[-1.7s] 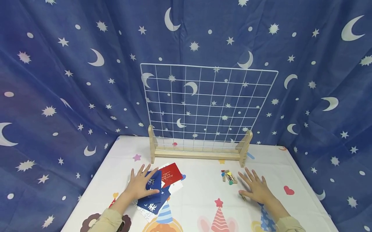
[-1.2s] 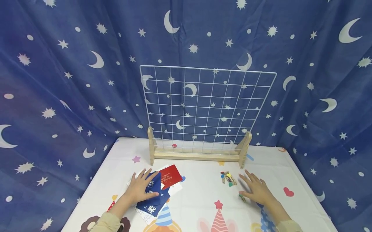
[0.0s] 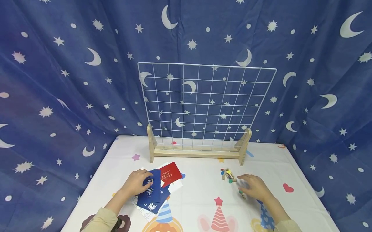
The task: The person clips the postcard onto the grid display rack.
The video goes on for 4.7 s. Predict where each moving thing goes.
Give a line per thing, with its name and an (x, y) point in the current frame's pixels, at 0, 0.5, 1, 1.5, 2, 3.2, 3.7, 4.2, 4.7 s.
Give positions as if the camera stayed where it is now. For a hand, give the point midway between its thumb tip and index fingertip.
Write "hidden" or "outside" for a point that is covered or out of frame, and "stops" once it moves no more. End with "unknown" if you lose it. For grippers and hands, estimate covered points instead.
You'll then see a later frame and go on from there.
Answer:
dark blue postcard with two large characters: (149, 187) (149, 187) (149, 187) (149, 187) (149, 187) (148, 187) (148, 180) (148, 176) (149, 175)
left hand: (152, 179) (152, 178) (153, 181) (154, 183) (155, 186) (152, 181) (150, 176) (150, 169) (148, 169)

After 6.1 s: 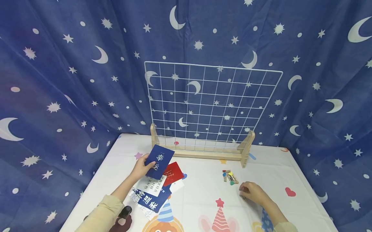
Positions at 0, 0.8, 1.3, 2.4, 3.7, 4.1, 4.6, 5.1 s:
dark blue postcard with two large characters: (158, 162) (159, 156) (160, 154) (161, 140) (166, 117) (162, 106) (160, 93) (157, 88)
wooden clip with teal decoration: (244, 195) (243, 196) (241, 192) (228, 177) (213, 150) (203, 135) (193, 108) (187, 82)
left hand: (154, 159) (155, 154) (156, 152) (157, 138) (161, 113) (158, 104) (156, 93) (154, 88)
right hand: (239, 193) (243, 195) (239, 190) (228, 178) (212, 152) (203, 134) (195, 108) (187, 79)

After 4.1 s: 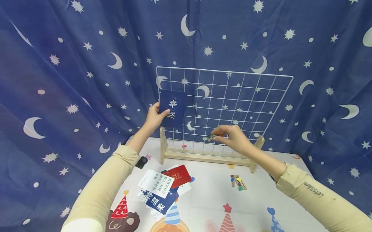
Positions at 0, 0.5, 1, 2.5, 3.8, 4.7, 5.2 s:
dark blue postcard with two large characters: (172, 109) (171, 97) (168, 91) (173, 88) stops
wooden clip with teal decoration: (212, 138) (202, 111) (196, 86) (188, 74) stops
left hand: (168, 107) (166, 97) (164, 92) (169, 87) (165, 87) (162, 88) (163, 94)
right hand: (212, 137) (204, 111) (197, 83) (190, 73) (191, 75) (193, 85) (197, 92)

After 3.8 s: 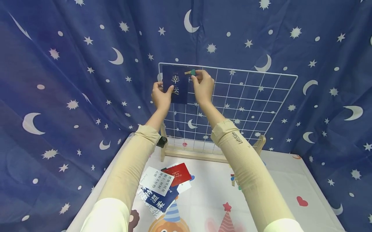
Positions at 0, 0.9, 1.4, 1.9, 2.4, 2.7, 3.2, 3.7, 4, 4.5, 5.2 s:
left hand: (167, 84) (164, 85) (165, 91) (170, 102) (175, 113) (174, 119) (175, 128) (175, 134) (174, 137) (171, 145) (167, 157)
right hand: (194, 73) (196, 83) (200, 90) (202, 98) (204, 109) (207, 116) (211, 123) (217, 132) (221, 137) (224, 150) (231, 158)

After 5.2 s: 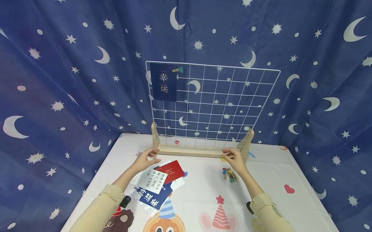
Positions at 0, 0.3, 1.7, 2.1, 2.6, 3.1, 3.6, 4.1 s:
left hand: (159, 155) (158, 157) (155, 173) (155, 176) (154, 177) stops
right hand: (222, 153) (224, 155) (233, 173) (233, 176) (232, 178) (232, 180) (232, 183) (232, 184)

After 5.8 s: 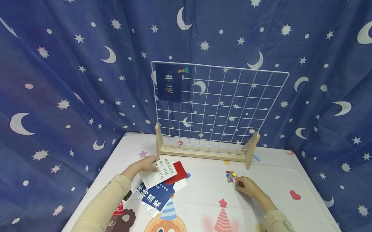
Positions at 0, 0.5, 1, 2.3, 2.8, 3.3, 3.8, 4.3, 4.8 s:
white postcard with green text: (158, 173) (160, 169) (160, 167) (165, 162) (168, 160) (171, 159) (175, 157) (179, 154) (184, 149)
wooden clip with teal decoration: (237, 186) (238, 186) (237, 185) (240, 185) (237, 181) (233, 176) (230, 171) (227, 166) (225, 165)
left hand: (159, 167) (160, 165) (160, 162) (162, 159) (164, 157) (167, 156) (170, 154) (175, 151) (179, 148)
right hand: (235, 188) (237, 188) (236, 186) (239, 186) (236, 179) (232, 176) (231, 171) (228, 166) (227, 166)

